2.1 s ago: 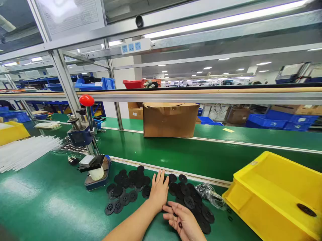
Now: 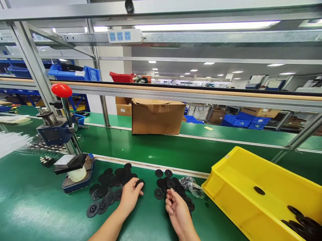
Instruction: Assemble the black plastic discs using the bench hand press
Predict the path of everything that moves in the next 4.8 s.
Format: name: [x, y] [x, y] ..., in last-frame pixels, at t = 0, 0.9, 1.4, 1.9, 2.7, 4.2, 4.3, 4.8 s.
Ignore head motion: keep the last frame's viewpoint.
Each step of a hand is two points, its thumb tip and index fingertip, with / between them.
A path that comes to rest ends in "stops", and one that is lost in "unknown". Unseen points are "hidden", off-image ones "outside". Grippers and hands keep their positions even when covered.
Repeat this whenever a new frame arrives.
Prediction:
black plastic disc: [139, 184] [133, 187] stops
black plastic disc: [159, 193] [159, 193] [155, 194] [151, 195] [148, 200] hidden hidden [154, 207]
left hand: [144, 182]/[142, 184] outside [162, 205]/[162, 192] [154, 199]/[151, 189] [152, 194]/[155, 196] [159, 185]/[161, 180] [156, 187]/[158, 183] [155, 205]/[153, 197]
right hand: [171, 189]/[168, 191] [180, 186]/[178, 187] [176, 193]/[177, 190] [170, 192]/[171, 190] [154, 200]/[151, 198] [170, 221]/[165, 221] [168, 215]/[163, 215] [153, 204]/[153, 200]

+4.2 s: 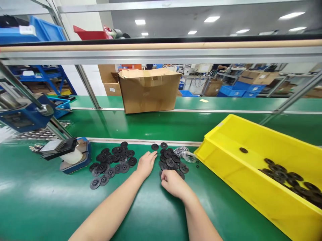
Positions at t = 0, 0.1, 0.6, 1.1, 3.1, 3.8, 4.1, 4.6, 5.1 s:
black plastic disc: [155, 147] [155, 147] [155, 147] [155, 147] [155, 146] [147, 160] [143, 164] [144, 163] [147, 166]
left hand: [156, 157]/[158, 153] [154, 159]/[155, 155] [152, 173]/[151, 167] [154, 173]/[154, 171] [159, 154]/[159, 145] [146, 158]/[150, 159] [141, 159]/[144, 162] [144, 160]/[144, 160] [147, 163]/[147, 164]
right hand: [167, 183]/[163, 184] [165, 179]/[160, 180] [151, 173]/[151, 170] [151, 173]/[149, 170] unknown

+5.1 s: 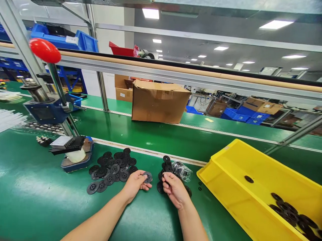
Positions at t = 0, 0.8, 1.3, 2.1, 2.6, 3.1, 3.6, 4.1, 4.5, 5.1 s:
black plastic disc: [147, 177] [150, 183] [141, 170] [134, 170] stops
black plastic disc: hidden hidden hidden hidden [156, 186] [148, 180] [151, 184] [151, 185] [150, 183] [143, 172]
left hand: [149, 175]/[148, 176] [151, 177]/[152, 180] [143, 169]/[142, 169] [164, 203]/[168, 185] [155, 193]/[158, 183] [154, 178]/[149, 179] [154, 179]/[153, 181] [153, 179]/[153, 181] [153, 178]/[152, 179] [146, 169]/[145, 170]
right hand: [165, 175]/[164, 175] [150, 182]/[150, 180] [157, 178]/[157, 178] [169, 174]/[167, 174] [164, 177]/[163, 176] [159, 178]/[159, 178] [153, 180]/[153, 183] [152, 182]/[152, 184] [152, 182]/[150, 182] [159, 177]/[156, 182]

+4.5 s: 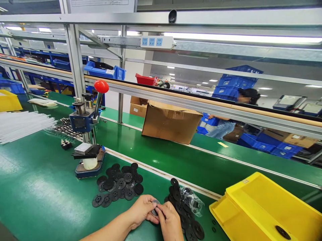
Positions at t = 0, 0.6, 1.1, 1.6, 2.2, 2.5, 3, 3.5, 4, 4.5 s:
black plastic disc: [155, 208] [149, 193] hidden hidden hidden hidden hidden hidden hidden hidden
black plastic disc: hidden hidden hidden hidden [150, 205] [149, 205] [157, 206] [157, 206] [151, 193] hidden
left hand: [159, 202]/[157, 204] [152, 190]/[150, 191] [134, 177]/[135, 169] [166, 218]/[169, 200] [152, 212]/[152, 204] [153, 212]/[150, 200] [160, 201]/[159, 205] [161, 205]/[159, 207] [153, 187]/[153, 190] [133, 175]/[134, 168]
right hand: [157, 207]/[154, 207] [165, 202]/[161, 208] [165, 204]/[163, 205] [176, 200]/[175, 200] [166, 203]/[164, 204] [163, 203]/[163, 209] [158, 206]/[158, 206] [156, 207]/[157, 209] [164, 205]/[163, 202] [169, 199]/[167, 199]

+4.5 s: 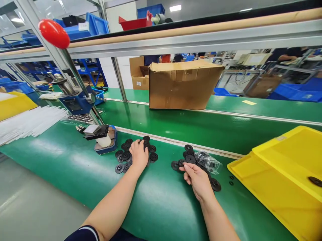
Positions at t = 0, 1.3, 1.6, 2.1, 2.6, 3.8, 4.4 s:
black plastic disc: [175, 165] [170, 170] [170, 168] [156, 152] hidden [153, 157] hidden
black plastic disc: hidden hidden hidden hidden [184, 164] [171, 170] [168, 164]
left hand: [147, 147]/[146, 142] [173, 163]/[173, 164] [174, 166]/[173, 165] [157, 151]/[158, 147] [168, 160]/[169, 151] [174, 165]/[174, 165] [171, 162]/[169, 161]
right hand: [184, 165]/[183, 164] [171, 170]/[170, 167] [171, 171]/[170, 167] [182, 167]/[181, 164] [195, 161]/[194, 161] [174, 170]/[173, 167] [192, 166]/[191, 164]

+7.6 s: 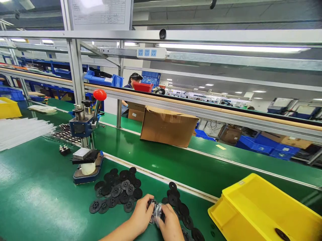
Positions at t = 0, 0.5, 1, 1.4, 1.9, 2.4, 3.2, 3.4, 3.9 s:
clear plastic bag of small rings: [157, 213] [157, 212] [160, 211] [158, 210] [160, 200] [198, 190] [185, 201] stops
left hand: [154, 204]/[155, 201] [150, 208]/[155, 199] [156, 219]/[158, 200] [155, 215]/[157, 201] [156, 202]/[157, 197] [197, 192]/[193, 185] [172, 216]/[176, 209] [171, 213]/[172, 210] [170, 218]/[168, 197]
right hand: [160, 218]/[156, 210] [159, 214]/[158, 212] [176, 201]/[170, 202] [165, 214]/[163, 211] [181, 202]/[176, 204] [214, 209]/[211, 207] [183, 206]/[179, 203] [180, 207]/[177, 202] [178, 207]/[175, 202]

